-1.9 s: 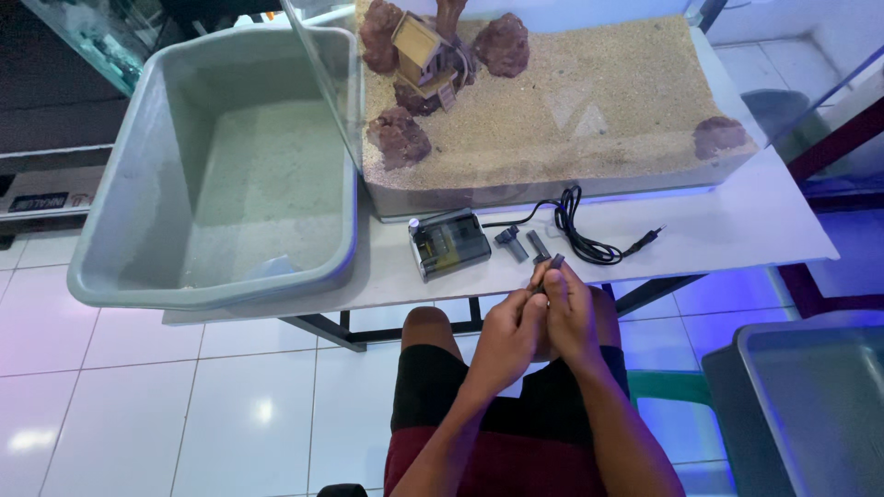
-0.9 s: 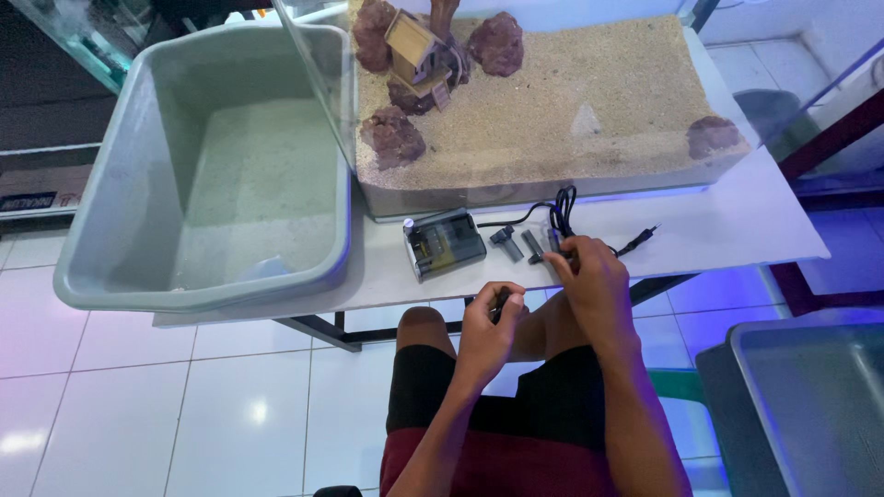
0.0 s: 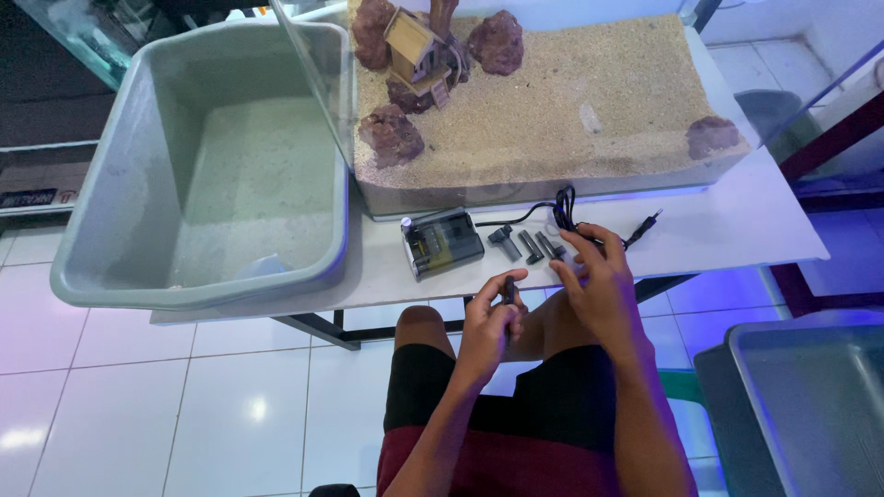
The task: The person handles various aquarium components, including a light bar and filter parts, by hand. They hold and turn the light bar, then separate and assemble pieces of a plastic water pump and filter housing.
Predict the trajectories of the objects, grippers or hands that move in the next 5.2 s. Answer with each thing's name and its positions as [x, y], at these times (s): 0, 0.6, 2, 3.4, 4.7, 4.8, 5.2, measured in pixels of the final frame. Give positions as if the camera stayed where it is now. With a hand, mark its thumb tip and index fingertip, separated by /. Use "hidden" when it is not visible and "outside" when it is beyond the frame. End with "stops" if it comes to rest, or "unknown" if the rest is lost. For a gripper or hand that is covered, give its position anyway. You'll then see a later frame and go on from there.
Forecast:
dark plastic intake tube: [508, 291] [541, 283] [532, 311] hidden [561, 273] [569, 261] [552, 256]
short grey tube piece: hidden hidden hidden hidden [521, 279] [516, 275] [515, 259]
left hand: [514, 315]/[524, 282] [536, 318]/[503, 260] [534, 331]/[533, 331] [541, 337]/[531, 354] [524, 298]/[512, 270] [519, 295]/[507, 262] [515, 275]/[509, 250]
right hand: [557, 266]/[565, 242] [549, 276]/[538, 277] [608, 279]/[569, 275] [618, 309]/[582, 340] [547, 288]/[571, 266] [562, 274]/[575, 259] [548, 262]/[547, 256]

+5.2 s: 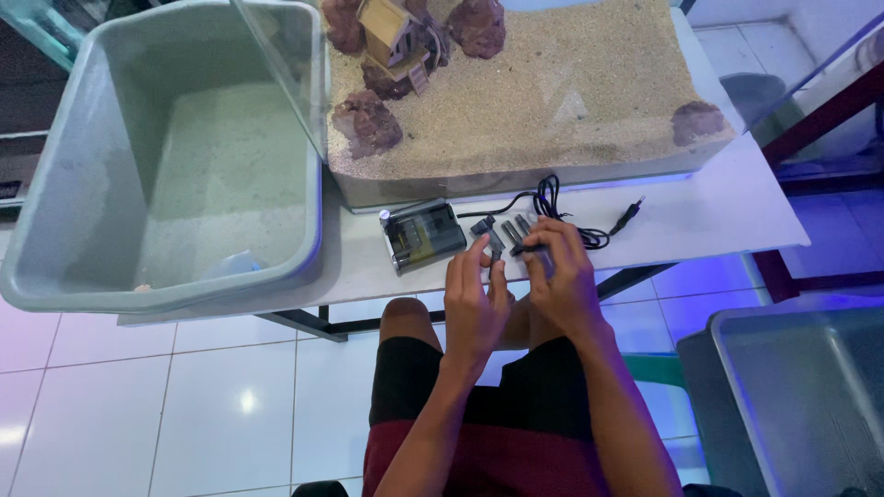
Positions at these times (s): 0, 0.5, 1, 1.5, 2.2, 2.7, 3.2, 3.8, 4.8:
bunch of small grey pipe fittings: [508, 235] [499, 236] [501, 234] [497, 239] [498, 233] [490, 251] [511, 272] [530, 307] [785, 367]
left hand: [496, 270]/[489, 245] [497, 254]/[486, 232] [483, 254]/[479, 240] [489, 266]/[491, 250] [483, 267]/[484, 250] [487, 300]/[500, 295] [482, 281]/[505, 274] [486, 298]/[515, 261] [795, 316]/[846, 344]
right hand: [529, 256]/[528, 250] [514, 258]/[499, 229] [490, 278]/[483, 233] [494, 267]/[488, 226] [483, 261]/[478, 231] [482, 258]/[475, 238] [490, 280]/[487, 256] [553, 303]/[548, 273] [816, 379]/[810, 369]

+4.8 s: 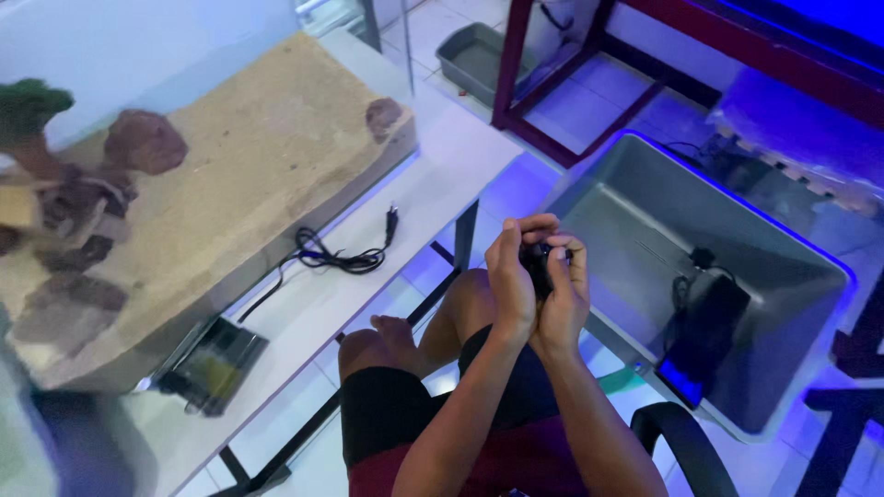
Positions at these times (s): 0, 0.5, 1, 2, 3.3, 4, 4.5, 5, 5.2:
bunch of small grey pipe fittings: [537, 266] [667, 261] [683, 237] [625, 283] [603, 306] [603, 306] [603, 306] hidden hidden
left hand: [512, 230]/[553, 226] [652, 233]/[688, 243] [659, 216]/[685, 227] [591, 251]/[624, 271] [617, 275]/[594, 281] [636, 242]/[637, 243] [499, 232]/[512, 223] [320, 312]/[339, 288] [279, 352]/[294, 329]
right hand: [562, 259]/[557, 253] [655, 276]/[651, 269] [670, 233]/[665, 225] [610, 246]/[597, 240] [600, 298]/[591, 295] [599, 257]/[605, 246] [548, 257]/[540, 229] [372, 305]/[360, 266] [331, 330]/[318, 293]

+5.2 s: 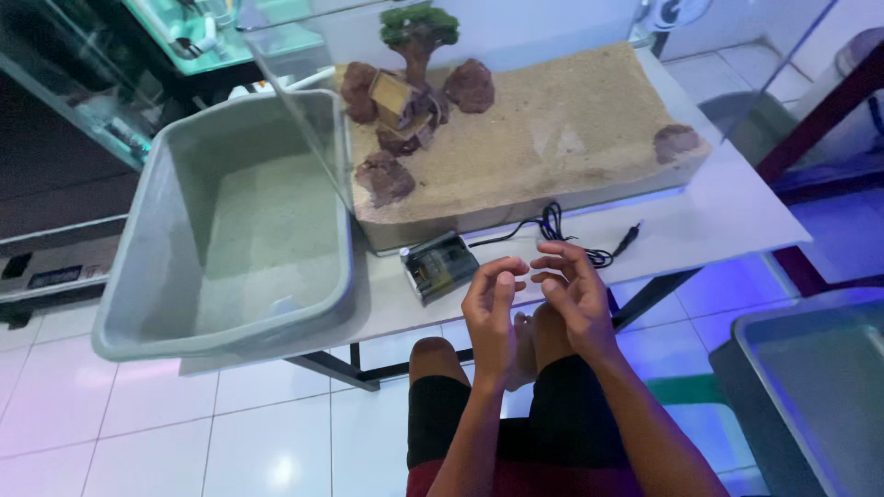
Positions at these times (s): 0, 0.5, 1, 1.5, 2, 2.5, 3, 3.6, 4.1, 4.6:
hang-on aquarium filter with black cord: [439, 266] [439, 266] [440, 262] [434, 266] [407, 314] [398, 397] [465, 394] [472, 425] [432, 431] [453, 435]
left hand: [509, 279]/[523, 269] [439, 291]/[382, 255] [453, 297]/[405, 242] [463, 284]/[389, 241] [408, 341]/[335, 286] [403, 425]/[345, 355] [482, 426]/[438, 366] [526, 479]/[450, 385] [465, 456]/[405, 396] [493, 449]/[428, 402]
right hand: [545, 288]/[547, 253] [469, 291]/[468, 242] [471, 282]/[468, 243] [480, 295]/[491, 260] [524, 289]/[520, 281] [578, 406]/[562, 378] [519, 449]/[523, 410] [519, 459]/[520, 439] [563, 471]/[600, 371] [594, 494]/[568, 412]

